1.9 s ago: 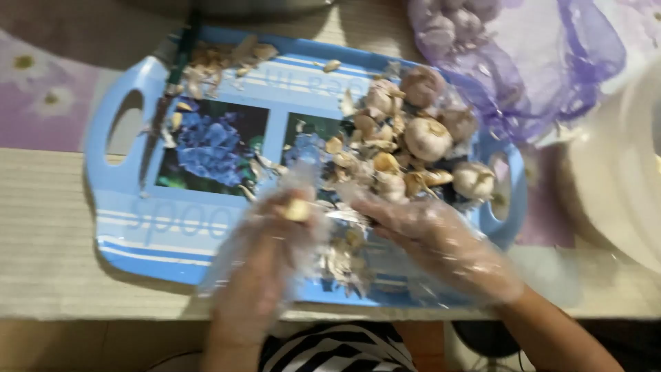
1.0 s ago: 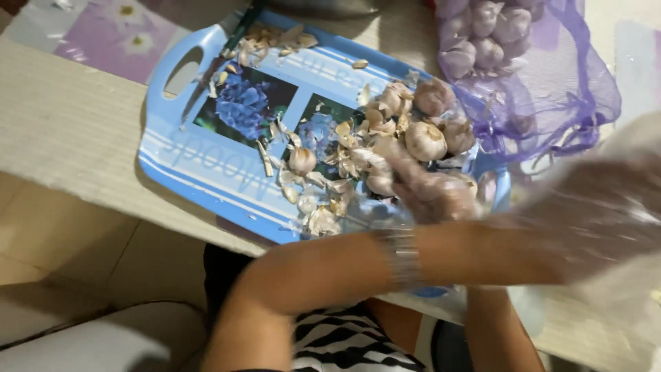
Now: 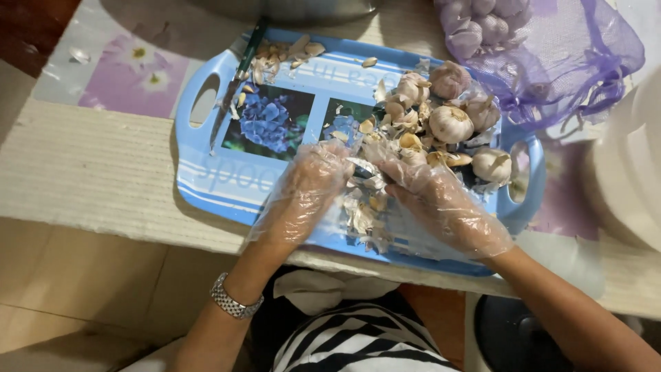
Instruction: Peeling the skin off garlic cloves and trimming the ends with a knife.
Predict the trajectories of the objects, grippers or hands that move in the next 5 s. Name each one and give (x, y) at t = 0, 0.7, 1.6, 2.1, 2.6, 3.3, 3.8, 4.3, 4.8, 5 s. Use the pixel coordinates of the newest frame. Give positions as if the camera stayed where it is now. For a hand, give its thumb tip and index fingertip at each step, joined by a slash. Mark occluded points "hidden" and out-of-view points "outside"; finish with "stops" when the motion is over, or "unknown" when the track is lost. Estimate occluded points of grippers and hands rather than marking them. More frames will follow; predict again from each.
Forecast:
garlic clove: hidden hidden (318, 156) (344, 166) (353, 194) (361, 201) (360, 193) (359, 176) stops
small paring knife: hidden hidden hidden hidden hidden hidden (392, 152) (382, 181) stops
left hand: (301, 166)/(323, 149) (346, 184)/(334, 172) (318, 163)/(320, 146) (348, 164)/(355, 150) (360, 194)/(361, 187) (362, 211)/(374, 185) (360, 197)/(367, 189) (361, 187)/(361, 170) (359, 181)/(358, 166) (359, 182)/(360, 168)
right hand: (392, 184)/(375, 158) (343, 177)/(330, 163) (359, 161)/(358, 169) (390, 195)/(376, 189) (393, 215)/(376, 200) (384, 194)/(366, 184) (409, 171)/(393, 155) (397, 188)/(372, 167) (398, 186)/(372, 165) (401, 189)/(376, 170)

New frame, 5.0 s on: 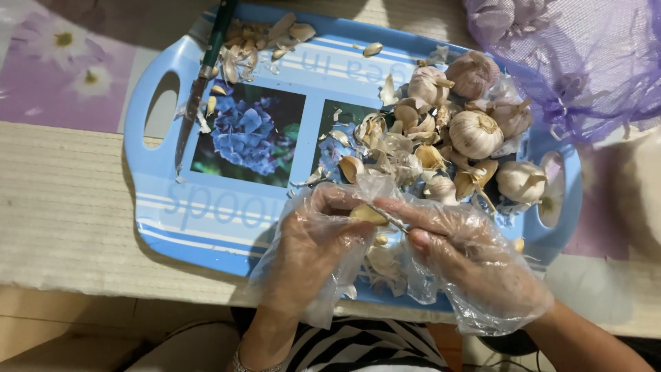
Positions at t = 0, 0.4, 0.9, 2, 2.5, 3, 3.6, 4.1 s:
garlic clove: (368, 215) (370, 218) (369, 225) (369, 227) (384, 218) (382, 227) (377, 224) (383, 223)
small paring knife: (395, 221) (393, 221) (392, 224) (402, 193) (409, 202) (408, 202) (400, 202) (393, 202)
left hand: (368, 230)/(366, 206) (367, 231)/(372, 217) (343, 212)/(352, 199) (364, 241)/(363, 214) (380, 254)/(356, 197) (378, 250)/(386, 216) (372, 239)/(367, 212) (378, 238)/(336, 192)
right hand: (420, 237)/(386, 206) (411, 238)/(385, 210) (411, 238)/(384, 214) (427, 219)/(402, 190) (455, 209)/(397, 219) (410, 233)/(397, 212) (392, 237)/(376, 228) (389, 235)/(379, 237)

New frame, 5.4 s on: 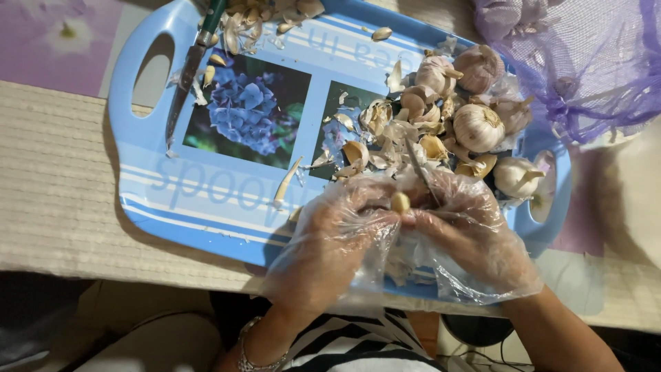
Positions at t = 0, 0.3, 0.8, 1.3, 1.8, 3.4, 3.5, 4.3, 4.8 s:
garlic clove: (400, 203) (395, 204) (374, 198) (374, 203) (375, 201) (380, 206) (380, 206) (379, 209) (367, 201)
small paring knife: (420, 173) (416, 174) (436, 185) (405, 216) (405, 207) (397, 209) (396, 210) (427, 179) (407, 194)
left hand: (379, 242)/(365, 185) (381, 227)/(366, 183) (365, 207)/(384, 194) (354, 200)/(374, 188) (362, 204)/(375, 195) (335, 207)/(385, 209) (364, 210)/(377, 205) (369, 218)/(381, 191) (346, 207)/(360, 180)
right hand: (408, 220)/(389, 207) (406, 225)/(396, 216) (451, 213)/(432, 169) (419, 233)/(398, 186) (428, 224)/(400, 187) (424, 230)/(399, 206) (421, 230)/(397, 204) (443, 202)/(421, 166) (427, 217)/(399, 176)

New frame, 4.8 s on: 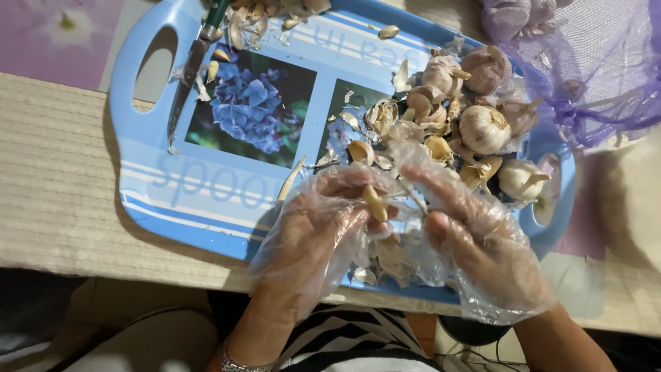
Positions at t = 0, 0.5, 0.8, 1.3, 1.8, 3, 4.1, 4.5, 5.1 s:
garlic clove: (375, 204) (375, 210) (381, 211) (384, 233) (375, 233) (377, 235) (371, 212) (377, 220) (376, 220)
small paring knife: (413, 196) (407, 211) (410, 218) (418, 233) (415, 239) (410, 226) (396, 229) (403, 222) (414, 240)
left hand: (353, 209)/(368, 182) (354, 213)/(368, 192) (361, 212)/(361, 186) (352, 226)/(375, 208) (350, 224)/(366, 204) (359, 221)/(358, 213) (366, 222)/(360, 198) (367, 218)/(368, 199) (351, 207)/(364, 202)
right hand: (434, 220)/(405, 178) (425, 234)/(399, 194) (443, 226)/(422, 169) (448, 258)/(404, 208) (445, 260)/(400, 213) (432, 237)/(397, 212) (426, 243)/(385, 210) (428, 240)/(395, 209) (425, 258)/(411, 222)

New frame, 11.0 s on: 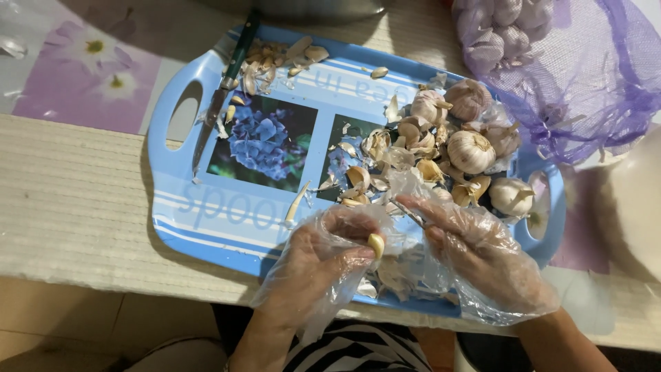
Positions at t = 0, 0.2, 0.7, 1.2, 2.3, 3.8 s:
garlic clove: (376, 246) (376, 245) (374, 237) (372, 240) (364, 242) (360, 238)
small paring knife: (410, 214) (406, 223) (410, 222) (415, 222) (392, 249) (388, 251)
left hand: (378, 257)/(378, 228) (373, 250)/(374, 226) (368, 246)/(375, 228) (363, 235)/(374, 234) (374, 255)/(370, 231) (369, 251)/(369, 234)
right hand: (431, 243)/(405, 203) (424, 241)/(396, 204) (450, 233)/(425, 199) (442, 247)/(408, 210) (442, 259)/(406, 250) (415, 263)/(390, 249)

